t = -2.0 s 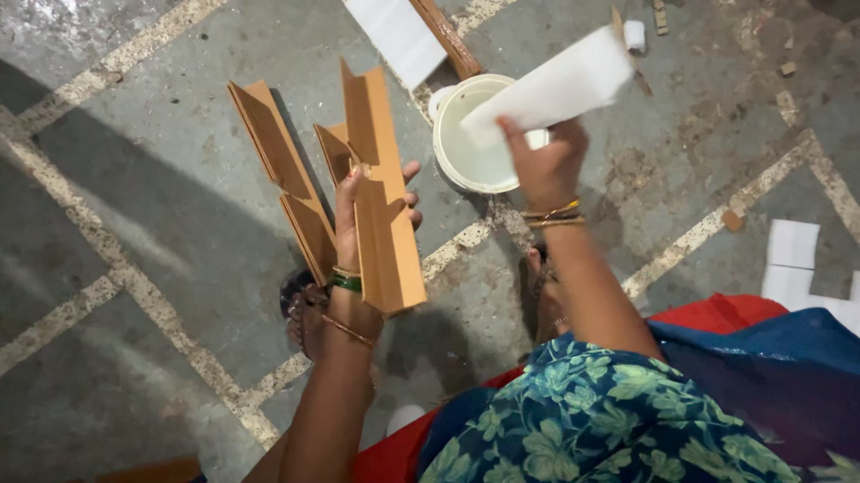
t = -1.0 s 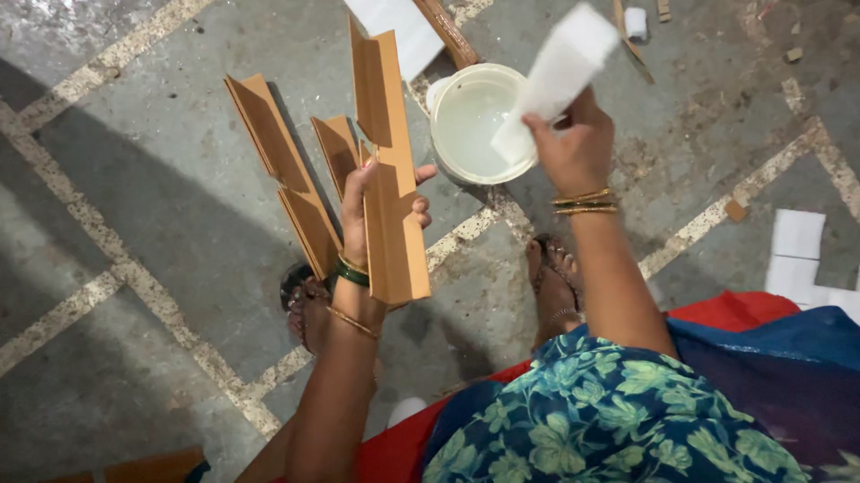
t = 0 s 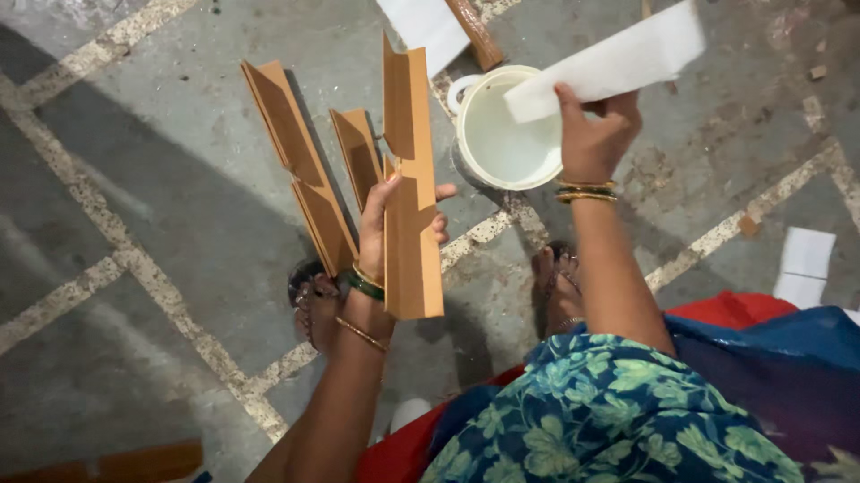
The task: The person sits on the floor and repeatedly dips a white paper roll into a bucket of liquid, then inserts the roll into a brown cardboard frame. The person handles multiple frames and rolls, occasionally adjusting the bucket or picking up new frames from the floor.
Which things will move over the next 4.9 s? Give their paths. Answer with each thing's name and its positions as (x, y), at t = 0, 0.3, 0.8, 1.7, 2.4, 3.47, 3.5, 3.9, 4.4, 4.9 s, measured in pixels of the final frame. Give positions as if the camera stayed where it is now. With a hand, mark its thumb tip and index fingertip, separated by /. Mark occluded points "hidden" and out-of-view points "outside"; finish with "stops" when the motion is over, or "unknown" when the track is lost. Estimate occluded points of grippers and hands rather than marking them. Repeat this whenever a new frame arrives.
white foam strip: (605, 64) (528, 94) (525, 94) (634, 70) (564, 64) (599, 73) (599, 75) (609, 91) (602, 111) (588, 119)
notched brown cardboard angle: (410, 177) (416, 176) (415, 175) (398, 151) (432, 165) (453, 194) (453, 194) (470, 192) stops
left hand: (387, 175)/(423, 174) (393, 174)/(433, 177) (397, 172)/(434, 177) (382, 155)/(417, 153) (419, 185)/(464, 193) (438, 221)/(486, 231) (443, 222)/(494, 234) (449, 224)/(491, 214) (441, 213)/(496, 206) (438, 210)/(492, 210)
right hand: (560, 83)/(600, 68) (499, 116)/(528, 89) (495, 132)/(517, 112) (568, 99)/(601, 88) (535, 89)/(579, 56) (585, 80)/(584, 65) (580, 81)/(580, 67) (570, 110)/(594, 74) (564, 135)/(574, 84) (539, 136)/(561, 90)

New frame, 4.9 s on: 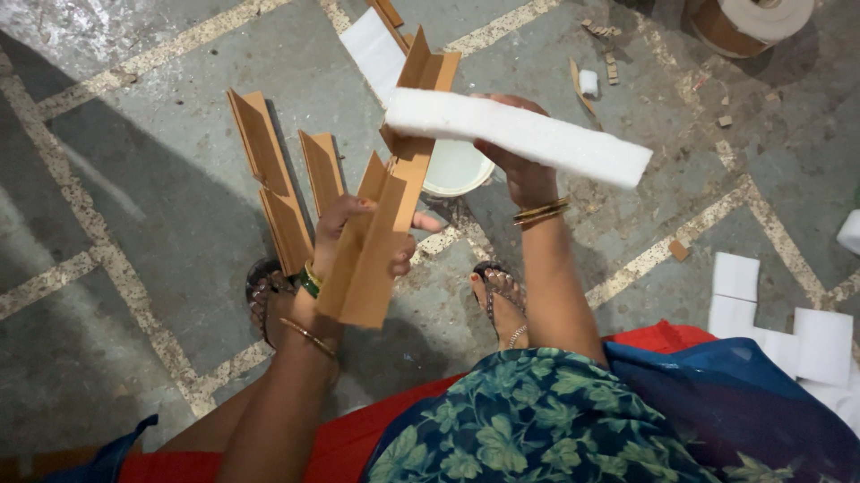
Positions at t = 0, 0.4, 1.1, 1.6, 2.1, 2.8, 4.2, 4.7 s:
white foam strip: (517, 130) (557, 113) (603, 102) (592, 122) (586, 121) (545, 162) (601, 49) (529, 68)
notched brown cardboard angle: (395, 181) (411, 202) (415, 203) (416, 216) (415, 205) (405, 199) (434, 217) (422, 215)
left hand: (365, 198)/(422, 204) (377, 222)/(425, 228) (382, 226)/(427, 241) (390, 240)/(437, 225) (385, 238)/(434, 230) (375, 220)/(423, 235) (414, 268)/(436, 187) (404, 256)/(423, 178)
right hand: (474, 143)/(494, 103) (525, 121)/(553, 86) (557, 101)/(589, 85) (524, 113)/(580, 81) (524, 123)/(550, 99) (482, 153)/(488, 124) (534, 106)/(564, 80) (482, 133)/(496, 106)

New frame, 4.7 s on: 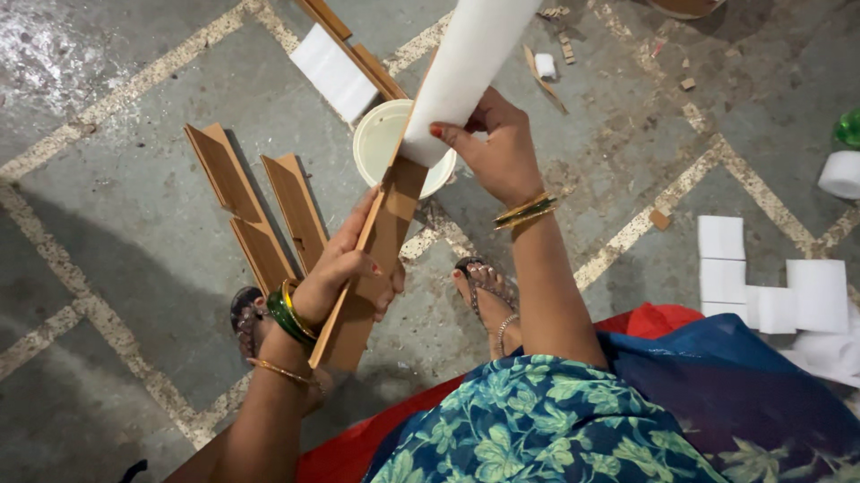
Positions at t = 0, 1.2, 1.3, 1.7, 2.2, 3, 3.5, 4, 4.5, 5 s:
white foam strip: (470, 56) (599, 70) (639, 81) (649, 77) (560, 94) (518, 115) (500, 158) (492, 184) (604, 61) (588, 50)
notched brown cardboard angle: (386, 221) (425, 232) (410, 223) (394, 215) (387, 206) (368, 199) (361, 200) (359, 199) (400, 220) (417, 230)
left hand: (371, 266)/(383, 184) (393, 288)/(425, 201) (379, 273)/(413, 202) (346, 254)/(395, 263) (335, 257)/(396, 250) (323, 247)/(379, 272) (320, 249)/(377, 238) (325, 243)/(377, 235) (376, 279)/(398, 192) (396, 314)/(412, 212)
right hand: (435, 129)/(445, 100) (536, 113)/(558, 97) (555, 109)/(580, 97) (553, 89)/(578, 66) (468, 119)/(490, 87) (426, 144)/(447, 115) (401, 150)/(417, 118) (426, 167)/(418, 142) (505, 109)/(525, 87) (501, 97)/(532, 77)

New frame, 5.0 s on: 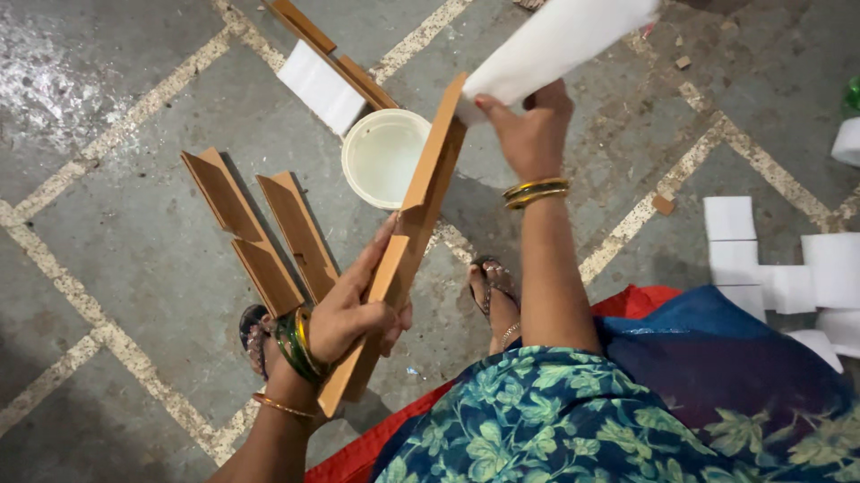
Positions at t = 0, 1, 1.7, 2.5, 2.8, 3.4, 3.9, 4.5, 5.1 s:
white foam strip: (558, 40) (564, 54) (422, 90) (398, 84) (424, 101) (450, 124) (459, 192) (411, 329) (431, 297)
notched brown cardboard angle: (403, 235) (346, 223) (288, 229) (269, 200) (270, 189) (311, 172) (301, 161) (136, 198) (59, 308)
left hand: (388, 319)/(398, 217) (328, 275)/(343, 210) (271, 246)/(316, 247) (289, 263)/(286, 219) (282, 251)/(289, 216) (297, 218)/(319, 196) (302, 229)/(308, 189) (204, 281)/(210, 207) (106, 366)/(81, 217)
right hand: (477, 96)/(506, 73) (485, 102)/(512, 89) (395, 160)/(416, 123) (387, 157)/(415, 111) (413, 152)/(425, 125) (384, 186)/(388, 145) (363, 226)/(373, 186) (327, 294)/(342, 283) (340, 275)/(364, 251)

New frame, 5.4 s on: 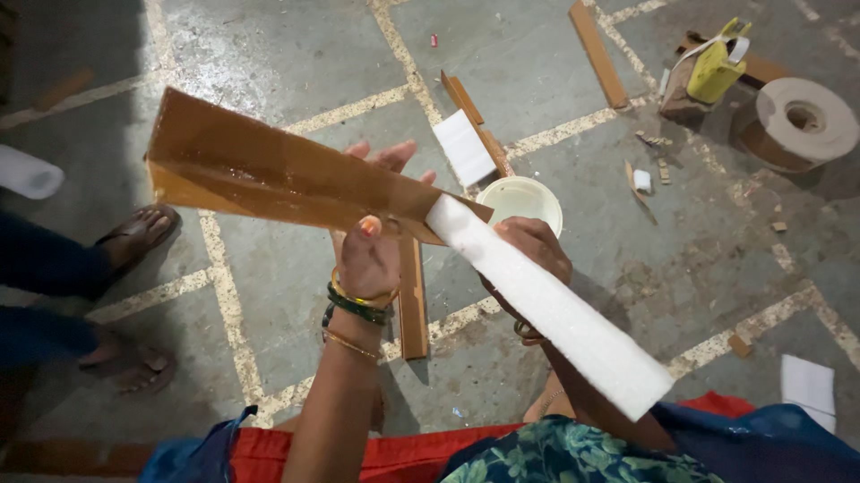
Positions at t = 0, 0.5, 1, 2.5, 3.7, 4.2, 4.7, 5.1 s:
white foam strip: (544, 302) (545, 328) (548, 334) (540, 308) (524, 303) (541, 293) (522, 339) (535, 298)
notched brown cardboard angle: (322, 185) (350, 203) (364, 209) (341, 185) (304, 193) (278, 205) (301, 203) (260, 200)
left hand: (370, 222)/(362, 144) (409, 235)/(405, 169) (435, 257)/(428, 179) (395, 227)/(399, 166) (343, 218)/(353, 164) (316, 234)/(315, 170) (369, 248)/(369, 174) (312, 237)/(308, 169)
right hand: (482, 253)/(498, 231) (488, 281)/(498, 243) (489, 283)/(501, 246) (482, 251)/(490, 230) (477, 263)/(475, 242) (492, 260)/(491, 234) (473, 283)/(478, 250) (493, 255)/(496, 228)

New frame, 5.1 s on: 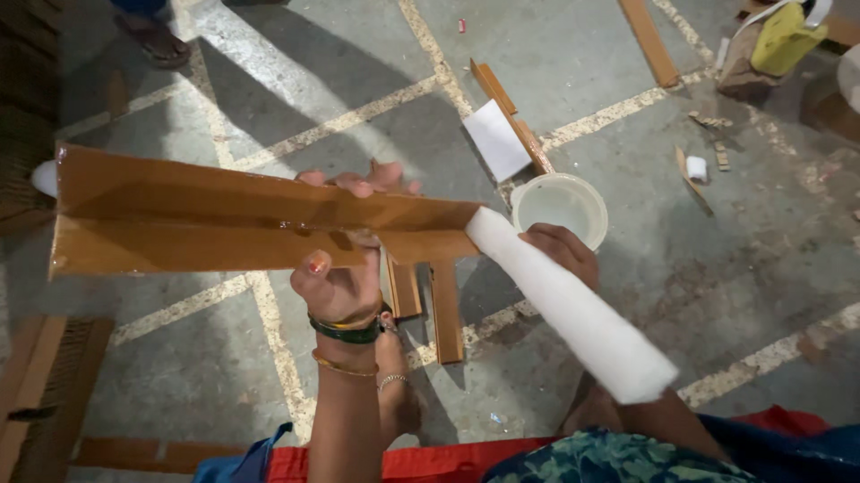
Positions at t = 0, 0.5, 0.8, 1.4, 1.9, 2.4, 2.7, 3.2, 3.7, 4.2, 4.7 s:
white foam strip: (568, 303) (554, 379) (538, 340) (626, 169) (640, 153) (640, 146) (629, 152) (600, 176) (600, 164) (599, 172) (604, 180)
notched brown cardboard angle: (275, 221) (358, 229) (304, 216) (306, 205) (312, 204) (312, 209) (308, 212) (309, 226) (329, 262) (343, 300) (361, 306)
left hand: (330, 257)/(324, 184) (443, 277)/(437, 197) (325, 249)/(333, 187) (290, 212)/(284, 174) (327, 215)/(299, 168) (348, 229)/(318, 173) (356, 235)/(328, 172) (367, 251)/(341, 180) (428, 291)/(414, 214) (444, 288)/(455, 230) (475, 305)/(476, 238)
right hand: (523, 256)/(526, 228) (504, 298)/(511, 264) (502, 285)/(499, 252) (565, 211)/(590, 207) (577, 199)/(610, 184) (581, 192)/(611, 178) (575, 190)/(603, 176) (566, 207)/(574, 201) (531, 221)/(533, 206) (522, 229)/(529, 219) (530, 231)/(537, 216)

